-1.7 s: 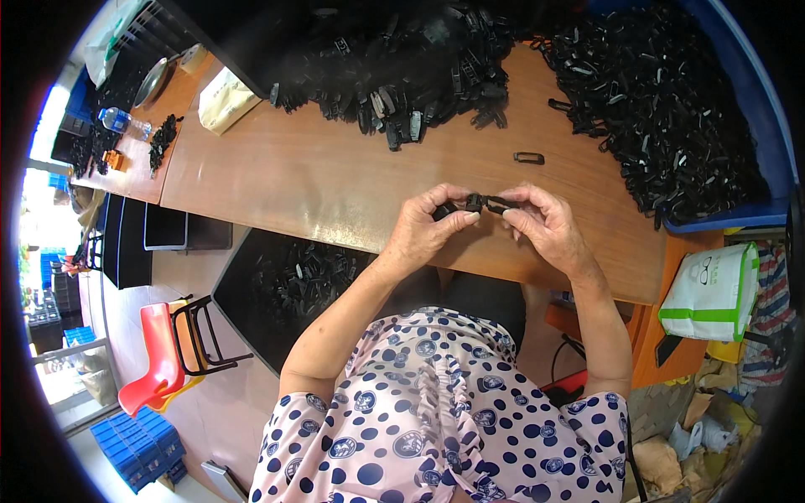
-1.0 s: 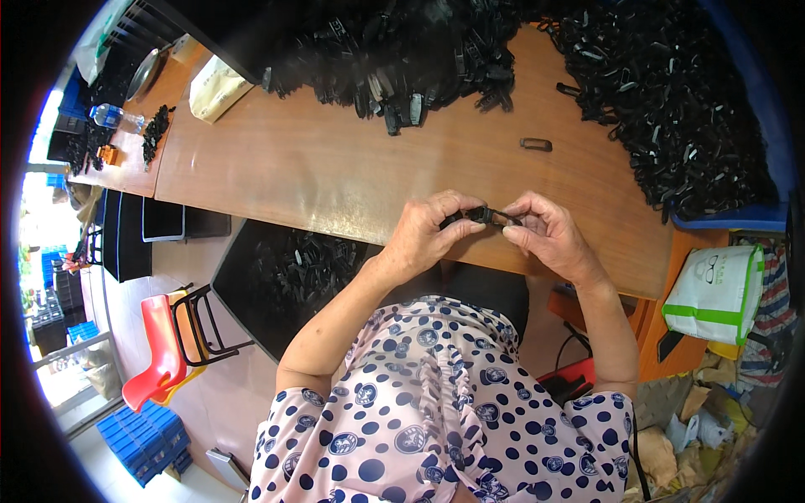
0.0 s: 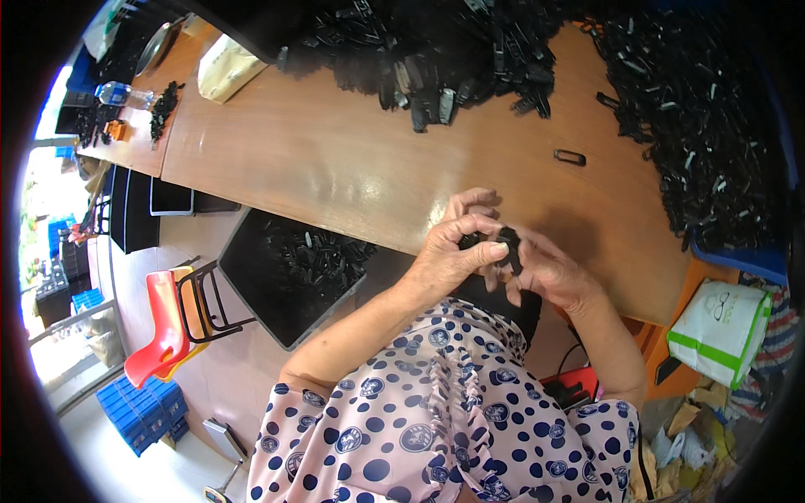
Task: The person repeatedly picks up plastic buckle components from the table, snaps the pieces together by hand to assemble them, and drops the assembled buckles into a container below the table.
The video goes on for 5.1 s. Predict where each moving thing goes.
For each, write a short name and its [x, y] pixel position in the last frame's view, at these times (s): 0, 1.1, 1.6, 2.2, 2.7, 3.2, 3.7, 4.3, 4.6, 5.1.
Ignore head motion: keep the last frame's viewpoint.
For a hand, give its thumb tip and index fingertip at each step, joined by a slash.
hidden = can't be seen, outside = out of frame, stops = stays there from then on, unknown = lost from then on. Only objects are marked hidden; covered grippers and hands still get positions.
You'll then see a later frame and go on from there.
black plastic buckle body: hidden [412, 116] [488, 189] [503, 227] [500, 246] [512, 229] [523, 214] [526, 219] [519, 203] hidden
black plastic buckle loop: [570, 157] [567, 150] [526, 204] [537, 237] [517, 252] [528, 243] [534, 218] [535, 216] hidden hidden
left hand: [505, 256]/[505, 237] [427, 128]/[405, 124] [492, 203]/[492, 174] [500, 238]/[506, 220] [492, 256]/[502, 234] [511, 249]/[512, 238] [527, 230]/[529, 206] [549, 237]/[550, 203] [526, 198]/[532, 192] [442, 140]/[447, 123]
right hand: [516, 237]/[488, 235] [568, 160]/[575, 145] [528, 213]/[526, 195] [536, 240]/[532, 224] [517, 248]/[523, 246] [526, 231]/[523, 234] [545, 201]/[503, 200] [517, 229]/[510, 206] [515, 221]/[510, 194] [634, 135]/[631, 129]

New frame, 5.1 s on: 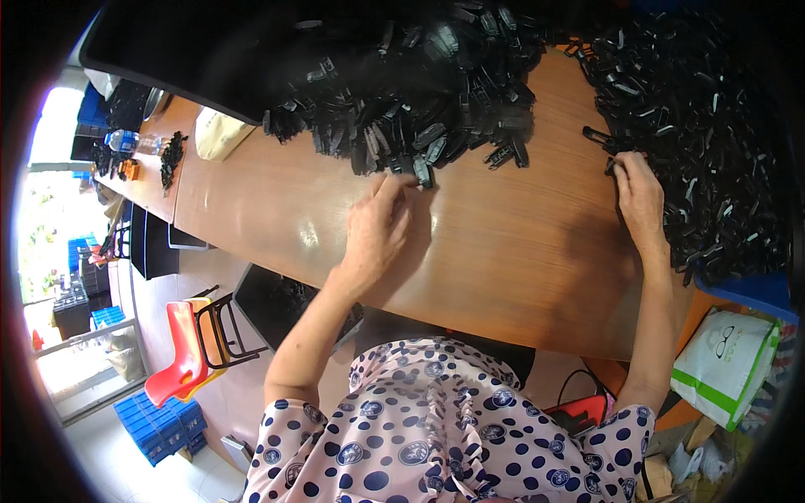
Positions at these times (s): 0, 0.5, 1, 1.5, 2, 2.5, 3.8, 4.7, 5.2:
black plastic buckle body: [405, 180] [435, 201] [437, 232] [446, 275] [469, 292] [466, 315] [499, 292] hidden hidden
black plastic buckle loop: [613, 165] [592, 174] [583, 194] [558, 234] [502, 297] [484, 319] [505, 309] hidden hidden
black plastic buckle body: hidden hidden hidden hidden hidden hidden hidden [477, 192] [445, 256]
black plastic buckle loop: hidden [596, 150] [596, 150] [596, 150] [596, 150] [596, 150] [596, 150] [547, 193] [491, 268]
left hand: [410, 203]/[414, 185] [427, 214]/[431, 201] [447, 246]/[445, 218] [454, 287]/[454, 268] [467, 303]/[475, 285] [458, 322]/[468, 306] [501, 309]/[509, 289] [484, 207]/[476, 189] [449, 268]/[447, 248]
right hand: [623, 169]/[620, 162] [593, 183]/[598, 176] [595, 194]/[597, 194] [553, 238]/[563, 227] [497, 305]/[501, 294] [486, 321]/[490, 314] [508, 301]/[478, 297] [551, 202]/[552, 198] [484, 278]/[482, 267]

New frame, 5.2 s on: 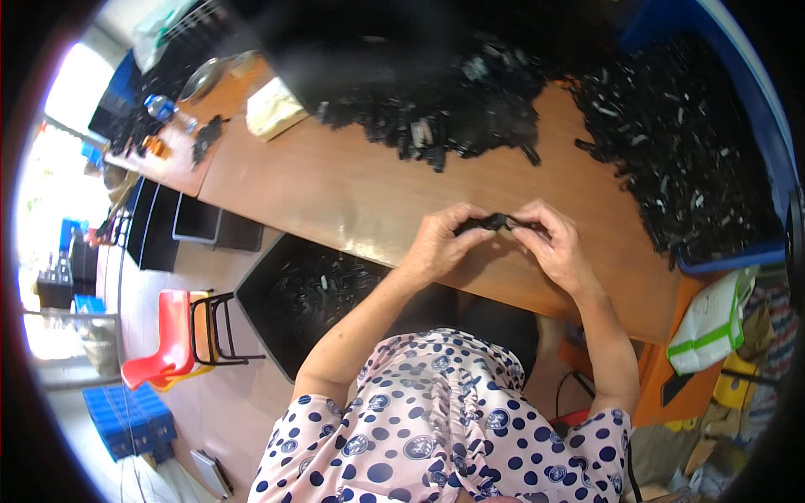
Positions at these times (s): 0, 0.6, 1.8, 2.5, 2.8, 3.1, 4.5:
black plastic buckle body: [483, 223] [495, 257] [422, 278] hidden hidden hidden hidden
black plastic buckle loop: [522, 225] [510, 273] [426, 278] hidden hidden hidden hidden
black plastic buckle body: hidden hidden hidden [441, 161] [461, 181] [460, 198] [491, 262]
black plastic buckle loop: [586, 147] [586, 147] [586, 147] [586, 147] [587, 138] [556, 164] [493, 280]
left hand: [487, 231]/[485, 218] [490, 275]/[484, 260] [431, 286]/[436, 273] [432, 178]/[449, 166] [458, 185]/[463, 172] [454, 191]/[467, 191] [489, 275]/[490, 258]
right hand: [518, 231]/[516, 223] [514, 253]/[519, 246] [434, 289]/[422, 290] [589, 186]/[592, 175] [597, 155]/[583, 134] [558, 166]/[555, 157] [496, 253]/[491, 247]

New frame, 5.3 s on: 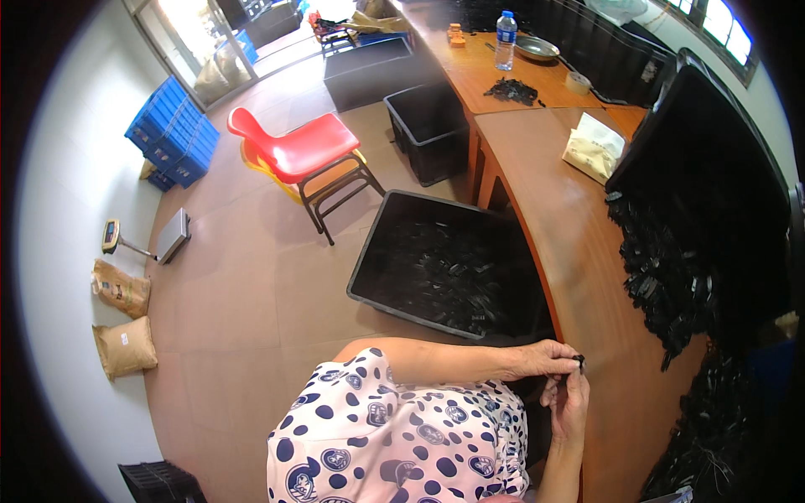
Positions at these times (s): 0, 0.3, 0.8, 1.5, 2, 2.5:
black plastic buckle body: [577, 361] [563, 360] [539, 415] [535, 401] [513, 400] hidden
black plastic buckle loop: [581, 367] [565, 365] [543, 422] [538, 408] [515, 406] hidden
left hand: [577, 365]/[583, 366] [552, 369]/[569, 360] [538, 410]/[538, 406] [530, 411]/[547, 396] [511, 410]/[516, 401] [462, 450]/[498, 299]
right hand: [580, 366]/[562, 365] [562, 368]/[548, 363] [533, 423]/[550, 417] [530, 411]/[529, 399] [494, 414]/[498, 403] unknown

